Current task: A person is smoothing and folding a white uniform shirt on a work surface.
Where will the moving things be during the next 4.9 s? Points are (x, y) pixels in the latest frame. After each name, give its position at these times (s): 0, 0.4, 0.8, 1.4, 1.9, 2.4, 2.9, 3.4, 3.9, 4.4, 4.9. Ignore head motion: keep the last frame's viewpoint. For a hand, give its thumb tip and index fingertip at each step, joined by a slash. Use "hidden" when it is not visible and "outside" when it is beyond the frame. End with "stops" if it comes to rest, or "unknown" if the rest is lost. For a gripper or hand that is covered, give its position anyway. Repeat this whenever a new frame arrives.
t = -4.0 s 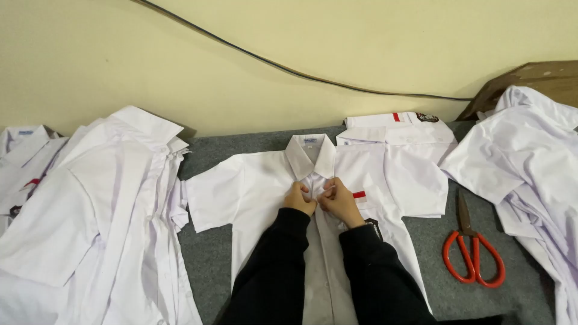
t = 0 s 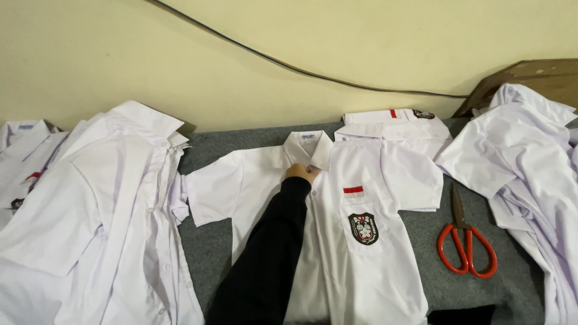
left hand: (318, 171)/(311, 174) (309, 167)/(306, 168) (312, 168)/(306, 167) (311, 170)/(305, 165) (324, 194)/(320, 177) (328, 197)/(323, 178) (330, 200)/(324, 183) (323, 199)/(318, 177) (319, 195)/(312, 186) (316, 171)/(308, 162) (316, 164)/(302, 146)

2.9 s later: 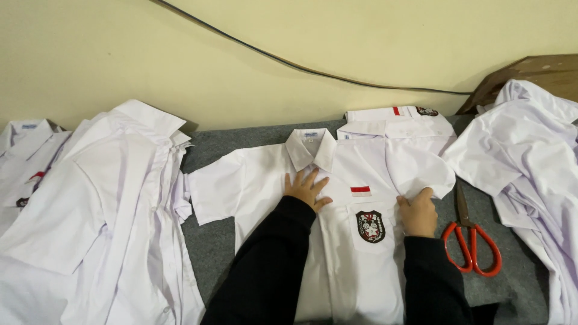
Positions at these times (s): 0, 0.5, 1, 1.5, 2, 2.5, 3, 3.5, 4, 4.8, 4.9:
left hand: (330, 196)/(324, 179) (323, 196)/(318, 173) (319, 192)/(312, 182) (315, 167)/(308, 159) (316, 160)/(301, 143) (307, 149)/(300, 138) (312, 152)/(300, 136) (309, 147)/(303, 135) (315, 163)/(311, 163) (318, 172)/(318, 170) (325, 181)/(324, 179)
right hand: (400, 197)/(420, 199) (343, 214)/(341, 192) (315, 196)/(318, 179) (314, 162)/(318, 152) (320, 146)/(321, 144) (321, 145)/(325, 134) (319, 146)/(324, 134) (316, 142)/(326, 130) (313, 176)/(331, 153) (319, 223)/(323, 220) (317, 222)/(322, 218)

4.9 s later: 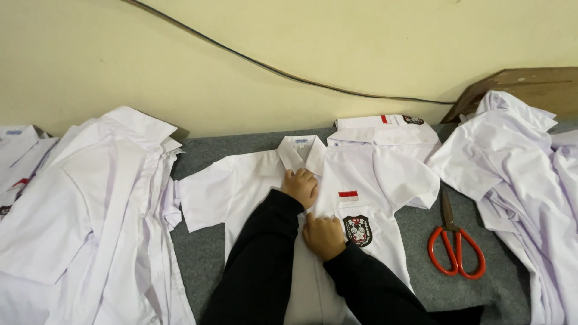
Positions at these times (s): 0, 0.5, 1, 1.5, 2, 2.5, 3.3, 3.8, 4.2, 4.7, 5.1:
left hand: (314, 185)/(313, 183) (321, 195)/(319, 177) (323, 211)/(314, 189) (316, 203)/(307, 182) (307, 174)/(301, 175) (302, 172)/(298, 172) (309, 182)/(307, 180) (306, 183)/(306, 181) (307, 186)/(306, 184) (306, 184)/(307, 173) (302, 224)/(300, 224)
right hand: (306, 226)/(312, 223) (325, 192)/(324, 178) (317, 168)/(319, 154) (317, 174)/(318, 160) (316, 187)/(311, 178) (318, 191)/(306, 177) (308, 227)/(307, 206) (310, 230)/(311, 227) (307, 233)/(306, 219) (292, 272)/(301, 247) (306, 240)/(317, 237)

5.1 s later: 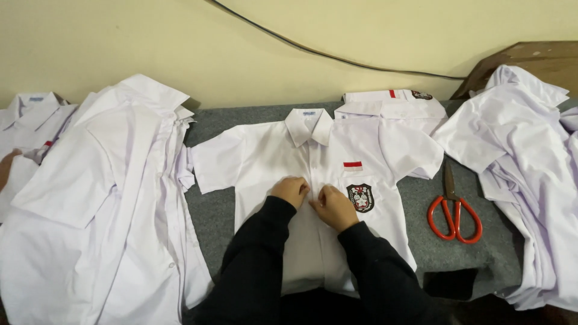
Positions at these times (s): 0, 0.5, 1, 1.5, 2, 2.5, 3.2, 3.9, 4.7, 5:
left hand: (308, 189)/(306, 190) (312, 185)/(310, 186) (318, 199)/(314, 196) (316, 198)/(314, 195) (318, 197)/(315, 192) (316, 197)/(316, 192) (316, 196)/(311, 186) (315, 196)/(307, 192) (313, 196)/(310, 186) (320, 194)/(313, 192)
right hand: (310, 204)/(321, 202) (320, 198)/(325, 198) (321, 194)/(323, 197) (321, 197)/(323, 192) (318, 198)/(325, 188) stops

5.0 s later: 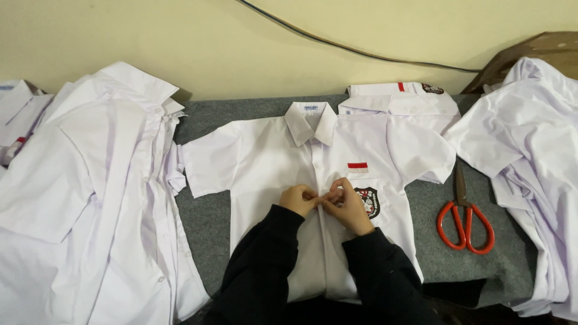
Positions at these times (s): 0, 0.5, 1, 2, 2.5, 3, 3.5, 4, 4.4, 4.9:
left hand: (323, 199)/(316, 197) (318, 198)/(314, 198) (316, 198)/(313, 199) (319, 201)/(320, 198) (324, 207)/(321, 198) (325, 207)/(318, 199) (321, 206)/(319, 201) (321, 205)/(314, 205) (321, 205)/(313, 209) (318, 206)/(312, 212)

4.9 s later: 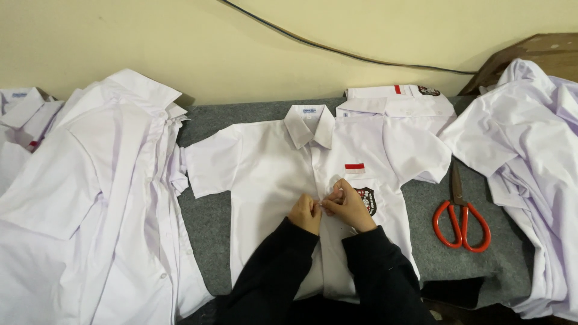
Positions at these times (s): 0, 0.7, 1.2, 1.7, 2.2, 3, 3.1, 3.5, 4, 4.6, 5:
left hand: (316, 206)/(310, 211) (319, 204)/(308, 207) (317, 204)/(308, 203) (314, 204)/(303, 195) (314, 200)/(304, 193) (320, 179)/(312, 193) (318, 178)/(312, 185) (314, 174)/(312, 174) (317, 176)/(310, 170) (310, 180)/(312, 170) (314, 160)/(308, 156)
right hand: (322, 203)/(332, 195) (321, 203)/(328, 192) (322, 204)/(330, 193) (320, 205)/(328, 194) (319, 203)/(326, 193) (317, 243)/(328, 240) (326, 246)/(329, 243) (335, 274)/(332, 266) (318, 298)/(331, 294) (327, 305)/(337, 310) (332, 295)/(344, 287)

